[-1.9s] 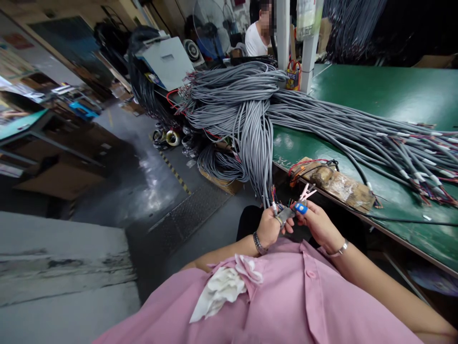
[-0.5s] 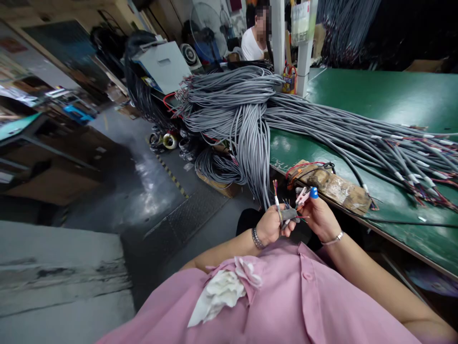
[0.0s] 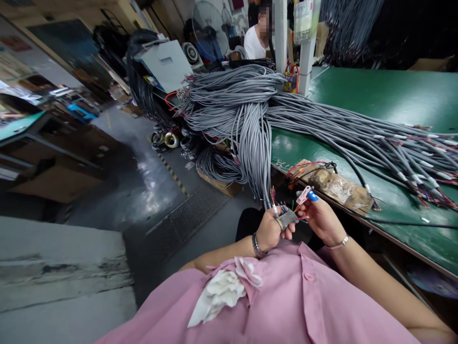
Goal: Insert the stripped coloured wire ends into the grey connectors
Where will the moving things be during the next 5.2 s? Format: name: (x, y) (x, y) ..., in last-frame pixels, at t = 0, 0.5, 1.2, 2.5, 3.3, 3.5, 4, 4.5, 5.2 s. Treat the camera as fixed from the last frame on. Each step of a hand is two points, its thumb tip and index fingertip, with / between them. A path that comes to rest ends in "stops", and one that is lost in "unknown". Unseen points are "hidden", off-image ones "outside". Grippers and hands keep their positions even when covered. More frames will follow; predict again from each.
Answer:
grey cable with coloured wire ends: (275, 208) (279, 206) (277, 207) (278, 214) (278, 213) (278, 213) (283, 216) (278, 215) (276, 207)
left hand: (294, 214)/(292, 224) (297, 210)/(295, 219) (292, 210)/(291, 217) (293, 218)/(290, 229) (294, 219)/(290, 229) (294, 218)/(290, 228) (298, 223)/(293, 233) (295, 221)/(291, 232) (293, 210)/(292, 217)
right hand: (312, 192)/(303, 198) (315, 190)/(301, 195) (312, 193)/(304, 199) (300, 213)/(298, 215) (296, 216)/(298, 217) (296, 218)/(297, 219) (303, 207)/(306, 211) (295, 216)/(295, 218) (316, 193)/(304, 200)

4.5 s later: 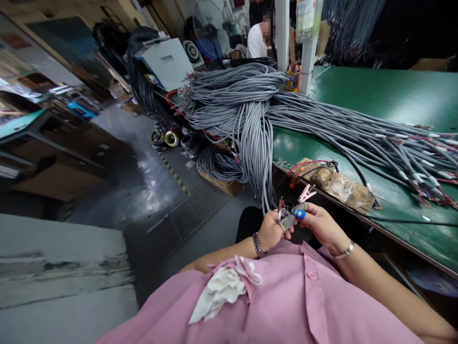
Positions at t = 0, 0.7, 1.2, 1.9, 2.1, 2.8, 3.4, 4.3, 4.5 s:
grey connector: (288, 222) (289, 212) (293, 212) (294, 226) (290, 217) (288, 218) (290, 227) (286, 217) (284, 214)
grey cable with coloured wire ends: (280, 213) (278, 204) (284, 206) (290, 215) (283, 208) (281, 209) (286, 215) (278, 210) (274, 207)
left hand: (296, 219)/(292, 230) (295, 208)/(294, 215) (299, 207)/(297, 216) (303, 224)/(297, 230) (297, 213)/(294, 224) (297, 213)/(294, 223) (300, 225)/(296, 234) (293, 212)/(294, 221) (290, 209)/(292, 218)
right hand: (297, 214)/(297, 215) (318, 191)/(306, 199) (322, 186)/(303, 192) (300, 214)/(298, 216) (306, 212)/(305, 220) (299, 216)/(303, 222) (300, 215)/(301, 219) (298, 212)/(300, 216) (297, 210)/(301, 214)

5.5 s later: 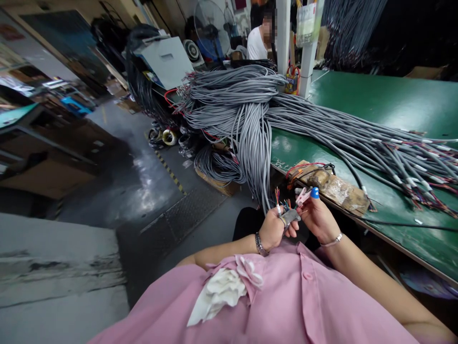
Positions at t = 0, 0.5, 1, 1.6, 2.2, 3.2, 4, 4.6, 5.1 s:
left hand: (296, 211)/(297, 219) (293, 210)/(293, 219) (295, 208)/(294, 217) (291, 211)/(291, 220) (293, 210)/(292, 217) (291, 218)/(289, 225) (291, 215)/(289, 227) (297, 208)/(296, 217) (292, 213)/(291, 223)
right hand: (313, 190)/(302, 194) (311, 193)/(301, 197) (314, 190)/(303, 196) (313, 193)/(301, 197) (311, 191)/(303, 193) (292, 214)/(294, 215) (297, 207)/(300, 211) (312, 190)/(304, 198) (318, 195)/(306, 202)

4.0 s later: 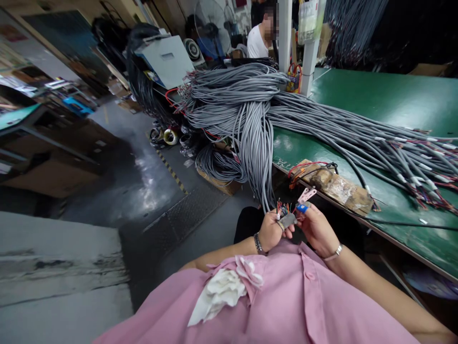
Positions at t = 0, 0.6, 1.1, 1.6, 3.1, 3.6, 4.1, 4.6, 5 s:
grey connector: (287, 221) (294, 214) (287, 218) (300, 227) (283, 219) (287, 225) (283, 220) (286, 218) (289, 213)
grey cable with coloured wire ends: (278, 214) (284, 206) (279, 211) (293, 219) (285, 209) (287, 212) (286, 209) (293, 208) (296, 210)
left hand: (294, 215)/(291, 227) (300, 208)/(298, 217) (295, 212)/(293, 223) (308, 228)/(308, 229) (290, 214)/(288, 222) (296, 222)/(290, 225) (290, 215)/(287, 223) (294, 215)/(291, 220) (297, 210)/(295, 217)
right hand: (300, 206)/(303, 211) (315, 190)/(307, 197) (321, 194)/(308, 201) (315, 219)/(310, 214) (297, 221)/(296, 221) (294, 215)/(294, 216) (295, 215)/(297, 218) (316, 193)/(303, 201) (316, 190)/(302, 198)

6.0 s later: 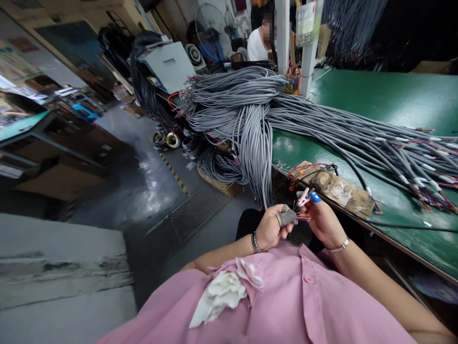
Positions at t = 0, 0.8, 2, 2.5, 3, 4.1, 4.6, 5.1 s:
grey connector: (287, 218) (289, 221) (288, 219) (285, 217) (290, 217) (287, 224) (293, 236) (291, 225)
grey cable with coloured wire ends: (294, 209) (296, 214) (295, 212) (293, 208) (297, 210) (292, 214) (292, 224) (292, 215)
left hand: (295, 214)/(293, 221) (296, 217)/(293, 224) (294, 217)/(292, 223) (293, 214)/(291, 220) (298, 214)/(293, 220) (293, 221)/(288, 227) (305, 236)/(298, 239) (299, 222)/(299, 230)
right hand: (314, 194)/(304, 200) (320, 191)/(304, 199) (320, 191)/(306, 198) (312, 197)/(307, 203) (314, 191)/(305, 197) (318, 205)/(300, 211) (295, 226)/(296, 227) (301, 220)/(301, 221)

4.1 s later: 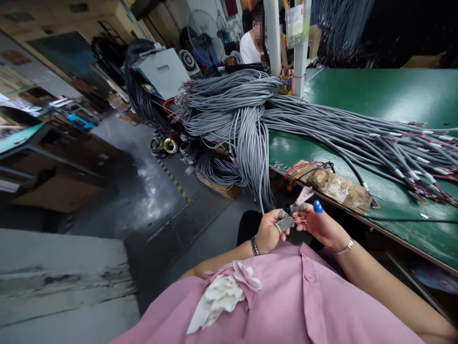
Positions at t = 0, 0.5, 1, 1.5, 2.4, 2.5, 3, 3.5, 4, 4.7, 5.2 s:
grey connector: (286, 224) (293, 235) (290, 224) (283, 221) (288, 215) (288, 215) (289, 217) (288, 215) (289, 221) (288, 217) (286, 218)
grey cable with coloured wire ends: (291, 213) (291, 223) (290, 214) (285, 209) (292, 204) (292, 205) (293, 207) (292, 205) (293, 211) (292, 206) (288, 207)
left hand: (291, 220)/(287, 226) (304, 234)/(298, 238) (297, 221)/(298, 229) (290, 215)/(291, 222) (297, 212)/(298, 216) (297, 213)/(297, 217) (298, 215)/(296, 219) (296, 215)/(294, 217) (298, 218)/(296, 225) (296, 212)/(295, 219) (292, 213)/(291, 221)
right hand: (315, 203)/(298, 210) (294, 225)/(295, 226) (300, 218)/(300, 220) (297, 218)/(301, 223) (311, 190)/(299, 201) (310, 190)/(298, 197) (311, 190)/(299, 195) (311, 189)/(299, 195) (315, 190)/(304, 196) (310, 190)/(300, 195) (310, 193)/(301, 196)

